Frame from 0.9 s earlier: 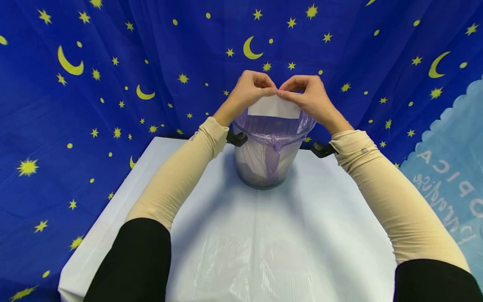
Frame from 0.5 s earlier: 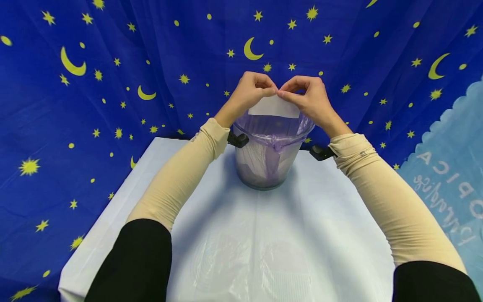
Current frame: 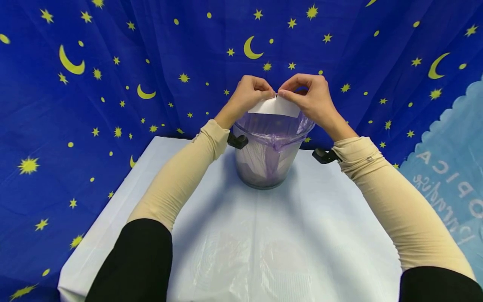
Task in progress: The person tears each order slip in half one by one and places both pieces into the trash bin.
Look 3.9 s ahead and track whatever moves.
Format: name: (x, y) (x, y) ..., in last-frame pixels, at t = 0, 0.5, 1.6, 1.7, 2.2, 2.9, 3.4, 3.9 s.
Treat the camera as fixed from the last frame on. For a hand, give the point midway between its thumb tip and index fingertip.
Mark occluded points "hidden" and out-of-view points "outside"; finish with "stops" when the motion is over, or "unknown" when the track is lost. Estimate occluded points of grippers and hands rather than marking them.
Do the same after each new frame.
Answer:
white paper slip half: (262, 106) (263, 107) (252, 108) (253, 109) hidden hidden hidden hidden
white paper slip half: (288, 107) (289, 101) (299, 106) (298, 107) hidden hidden hidden hidden
left hand: (272, 94) (272, 100) (259, 94) (258, 94) (251, 94) (216, 96) (221, 116) (221, 132)
right hand: (279, 90) (283, 87) (296, 88) (295, 89) (302, 87) (343, 104) (331, 124) (324, 146)

